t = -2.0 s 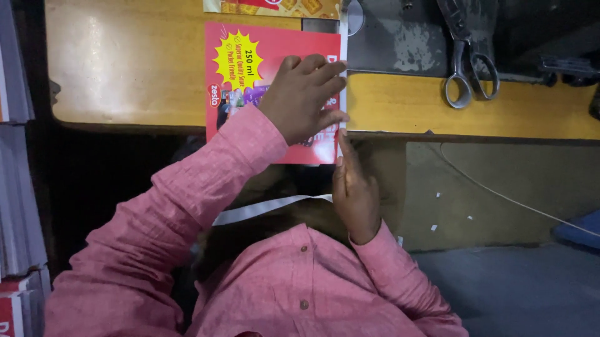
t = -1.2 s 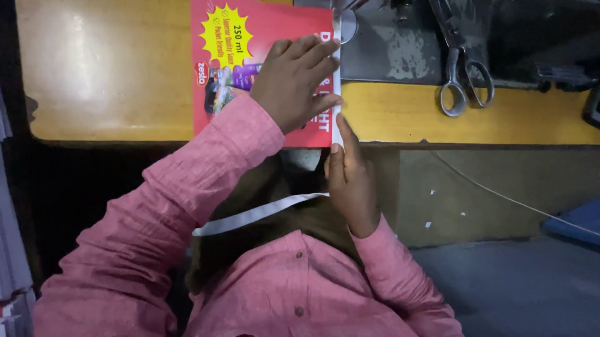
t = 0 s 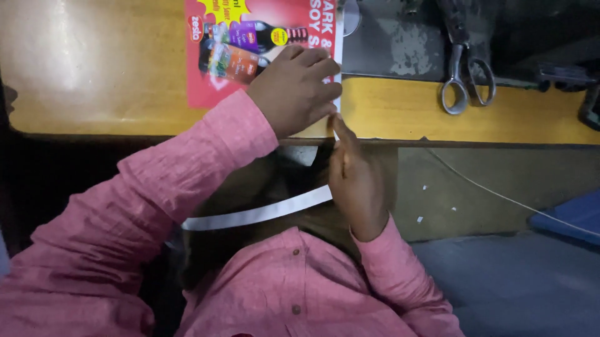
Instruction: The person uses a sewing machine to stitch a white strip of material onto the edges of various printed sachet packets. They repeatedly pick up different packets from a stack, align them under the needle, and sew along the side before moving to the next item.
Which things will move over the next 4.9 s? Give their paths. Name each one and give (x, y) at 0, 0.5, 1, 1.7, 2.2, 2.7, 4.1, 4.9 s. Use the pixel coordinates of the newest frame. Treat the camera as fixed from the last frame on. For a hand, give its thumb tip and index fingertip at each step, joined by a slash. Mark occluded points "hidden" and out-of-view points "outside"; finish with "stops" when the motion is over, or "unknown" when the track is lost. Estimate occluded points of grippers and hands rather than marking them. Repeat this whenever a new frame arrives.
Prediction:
red soy sauce printed sheet: (262, 43) (257, 4) outside (256, 12) (259, 8) (259, 8) hidden hidden
white fabric strip: (335, 139) (317, 166) (323, 158) (336, 106) (335, 131) (334, 132) (334, 121) (337, 75)
left hand: (334, 108)/(329, 94) (320, 68)/(330, 67) (324, 41)/(329, 40) (343, 68)/(339, 60) (344, 119)/(338, 92) (340, 114)/(335, 87) (332, 108)/(333, 101) (323, 51)/(332, 47)
right hand: (342, 147)/(338, 117) (344, 97)/(332, 73) (348, 69)/(335, 45) (337, 151)/(341, 116) (332, 175)/(337, 143) (333, 162)/(335, 127) (339, 147)/(338, 114) (344, 81)/(334, 57)

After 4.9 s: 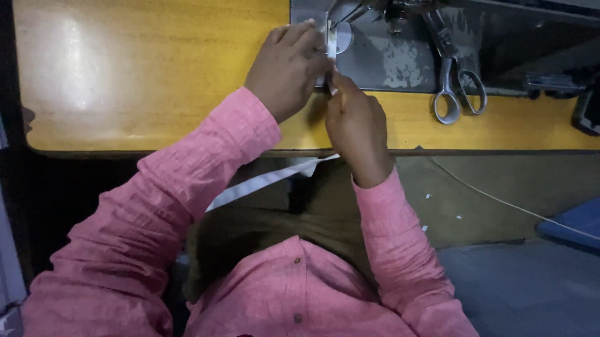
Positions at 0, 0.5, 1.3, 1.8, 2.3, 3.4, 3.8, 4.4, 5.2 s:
white fabric strip: (332, 90) (331, 119) (333, 137) (332, 130) (333, 114) (337, 117) (354, 112) (361, 91) (348, 105)
metal scissors: (451, 66) (451, 66) (451, 66) (451, 66) (451, 66) (440, 72) (444, 84) outside (442, 40)
left hand: (319, 68)/(327, 64) (328, 82)/(327, 78) (336, 139)/(333, 126) (335, 122)/(329, 108) (336, 89)/(329, 74) outside outside outside outside
right hand: (338, 96)/(329, 73) (339, 140)/(332, 111) (334, 187)/(334, 154) (336, 172)/(336, 138) (341, 136)/(335, 107) (435, 101)/(440, 91) (433, 94)/(438, 102) (400, 41)/(399, 1) (461, 79)/(454, 71)

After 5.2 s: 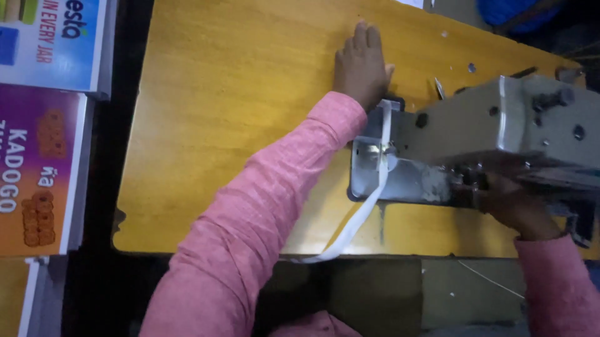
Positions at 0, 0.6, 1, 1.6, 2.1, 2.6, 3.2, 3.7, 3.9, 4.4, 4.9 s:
white fabric strip: (373, 197) (360, 224) (359, 215) (361, 202) (358, 225) (358, 219) (358, 214) (360, 213) (366, 205) (375, 194) hidden
metal scissors: (459, 159) (490, 195) stops
left hand: (394, 69)/(377, 33) (382, 294)/(369, 287) (379, 290)/(366, 283) (387, 217)/(384, 186) (386, 231)/(382, 207) (382, 248)/(379, 224) (389, 215)/(381, 193) (391, 204)/(385, 180) (381, 193)/(382, 176) unknown
right hand: (476, 191)/(469, 182) (402, 264)/(400, 229) (379, 263)/(387, 229) (376, 266)/(384, 231) (375, 282)/(378, 248) (377, 288)/(377, 257) (384, 266)/(383, 235) (379, 267)/(381, 237) (381, 270)/(381, 241) (381, 269)/(382, 244) unknown

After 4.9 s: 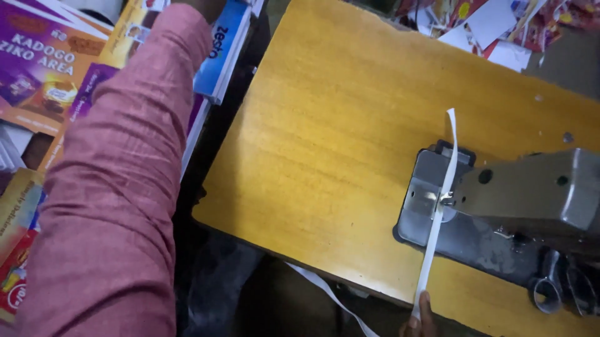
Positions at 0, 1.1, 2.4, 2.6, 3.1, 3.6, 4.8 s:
white fabric strip: hidden (421, 317) (410, 310) (410, 305) (418, 286) (423, 245) (415, 272)
red and white tomato SACHET printed sheet: hidden (370, 249) (370, 221) (372, 220) (381, 195) (382, 170) (388, 174)
left hand: (185, 56)/(195, 39) (400, 322)/(399, 307) (422, 272)/(425, 245) (419, 280)/(424, 257) (412, 270)/(421, 262) (416, 249)/(425, 236) (435, 258)/(434, 234)

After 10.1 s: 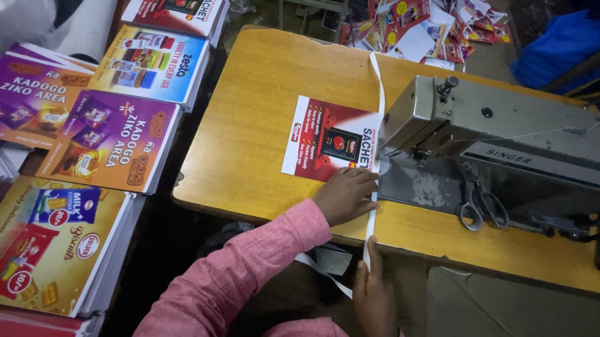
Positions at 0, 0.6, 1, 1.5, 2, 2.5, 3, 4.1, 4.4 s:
white fabric strip: (371, 226) (371, 226) (371, 227) (370, 228) (371, 239) (375, 223) (373, 234) (375, 214) (376, 209)
red and white tomato SACHET printed sheet: (333, 141) (333, 141) (333, 141) (333, 141) (336, 141) (341, 127) stops
left hand: (378, 206)/(377, 193) (377, 205)/(379, 192) (378, 207)/(378, 192) (376, 213)/(375, 203) (379, 235)/(375, 213) (382, 213)/(376, 197) (377, 228)/(376, 212) (199, 93)/(172, 76) (196, 93)/(173, 79)
right hand: (359, 267)/(370, 240) (354, 268)/(370, 240) (360, 268)/(370, 241) (366, 267)/(371, 242) (367, 262)/(369, 236) (374, 250)/(376, 226) (369, 266)/(372, 239) (369, 273)/(374, 248) (368, 273)/(374, 248)

